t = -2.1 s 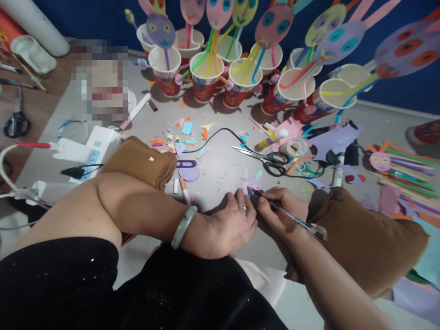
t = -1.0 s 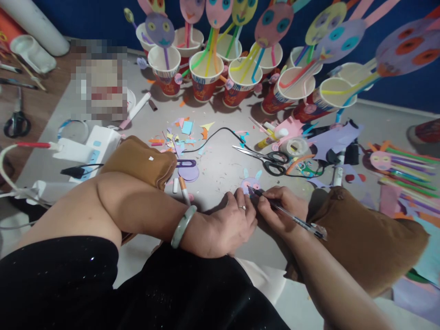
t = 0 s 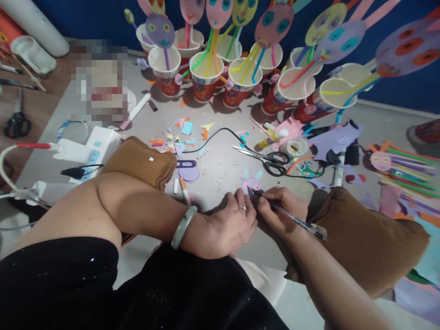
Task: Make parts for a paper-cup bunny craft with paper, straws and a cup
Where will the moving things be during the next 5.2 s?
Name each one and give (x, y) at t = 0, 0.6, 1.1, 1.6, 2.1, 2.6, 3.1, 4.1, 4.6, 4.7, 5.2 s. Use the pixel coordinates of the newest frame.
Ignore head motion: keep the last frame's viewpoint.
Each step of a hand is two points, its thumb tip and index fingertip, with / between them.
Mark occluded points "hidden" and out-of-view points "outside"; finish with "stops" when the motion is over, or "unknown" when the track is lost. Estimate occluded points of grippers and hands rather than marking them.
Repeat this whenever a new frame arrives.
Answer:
clear pen with black grip: (288, 214) (286, 213) (289, 214) (322, 218) (306, 212) (304, 211) (323, 210) (321, 209) (316, 199) (315, 197) (318, 194)
left hand: (235, 248)/(255, 210) (236, 247)/(255, 210) (236, 247)/(255, 210) (236, 250)/(257, 211) (235, 251)/(253, 209) (235, 250)/(254, 210) (234, 249)/(255, 210) (239, 250)/(260, 209) (248, 238)/(258, 209) (247, 232)/(258, 209) (245, 238)/(256, 204)
right hand: (259, 196)/(263, 198) (259, 196)/(262, 197) (259, 198)/(263, 198) (285, 195)/(292, 199) (273, 194)/(278, 198) (273, 194)/(277, 197) (286, 190)/(290, 192) (288, 191)/(291, 194) (289, 189)/(294, 194) (290, 189)/(295, 192) (290, 185)/(296, 189)

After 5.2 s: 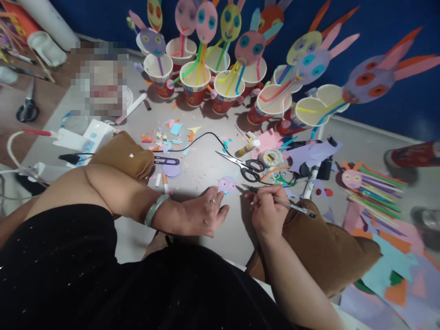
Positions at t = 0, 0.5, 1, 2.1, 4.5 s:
right hand: (259, 190)/(263, 194) (257, 184)/(260, 188) (256, 184)/(257, 188) (254, 183)/(255, 188) (253, 183)/(254, 187)

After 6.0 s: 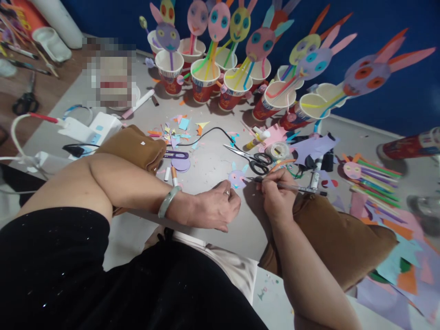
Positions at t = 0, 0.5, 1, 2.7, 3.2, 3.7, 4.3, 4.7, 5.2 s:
clear pen with black grip: (287, 186) (294, 185) (303, 189) (276, 216) stops
taped bunch of yellow and white straws: (371, 193) (371, 193) (371, 193) hidden hidden (404, 188) (254, 192) (255, 185) (245, 185)
green straw: hidden hidden hidden hidden hidden hidden (255, 223) (255, 224) (316, 219)
left hand: (229, 228)/(235, 201) (230, 229)/(237, 198) (236, 228)/(240, 198) (249, 172)/(244, 171) (251, 173)/(245, 174) (255, 176)/(253, 178) (273, 190)/(250, 189) (266, 175)/(259, 180) (264, 173)/(267, 178)
right hand: (264, 178)/(266, 183) (268, 175)/(271, 179) (268, 171)/(269, 175) (366, 186)/(375, 184) (387, 188)/(398, 198) (391, 178)/(389, 185) (255, 192)/(254, 194) (247, 205)/(249, 209) (359, 194)/(351, 196)

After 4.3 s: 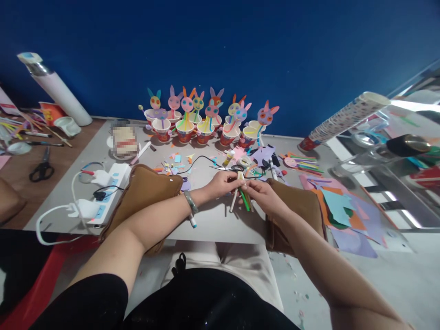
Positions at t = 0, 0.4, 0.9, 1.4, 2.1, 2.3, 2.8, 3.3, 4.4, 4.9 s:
taped bunch of yellow and white straws: (240, 189) (239, 185) (233, 188) (231, 185) (231, 187) (231, 188) (230, 189) (232, 186) (231, 187) (227, 178)
green straw: (245, 201) (246, 202) (276, 191) (300, 183) stops
left hand: (249, 182)/(237, 188) (242, 176)/(240, 181) (241, 175)/(244, 178) (243, 174)/(245, 180) (246, 178)/(245, 188) (246, 179)/(242, 189) (247, 181)/(241, 191) (245, 175)/(242, 184) (243, 171)/(235, 175) (236, 163)/(228, 165)
right hand: (240, 187)/(241, 191) (239, 197)/(242, 203) (296, 175)/(294, 178) (241, 172)/(241, 177) (237, 169)/(234, 171) (237, 171)/(237, 174) (236, 170)/(242, 179) (239, 171)/(237, 171) (238, 172)/(229, 167) (229, 177)/(230, 181)

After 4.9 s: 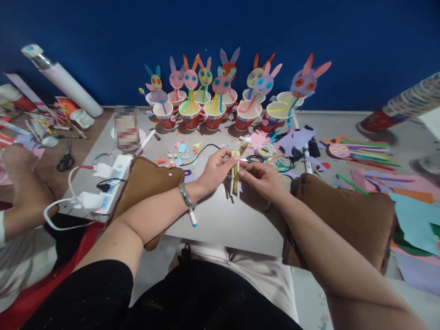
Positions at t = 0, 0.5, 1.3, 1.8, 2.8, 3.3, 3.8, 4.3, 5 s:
taped bunch of yellow and white straws: (235, 173) (236, 172) (231, 170) (229, 175) (229, 169) stops
roll of white tape: (267, 150) (267, 150) (267, 150) (267, 150) (262, 148) (252, 153) (254, 156) stops
left hand: (245, 156)/(237, 158) (243, 152)/(242, 157) (236, 149)/(238, 156) (242, 160)/(240, 161) (250, 159)/(246, 160) (251, 161)/(247, 166) (251, 163)/(242, 170) (244, 170)/(240, 170) (248, 163)/(240, 165)
right hand: (237, 173)/(240, 176) (235, 177)/(240, 185) (253, 163)/(255, 170) (270, 155)/(264, 150) (263, 158)/(260, 153) (253, 164)/(251, 161) stops

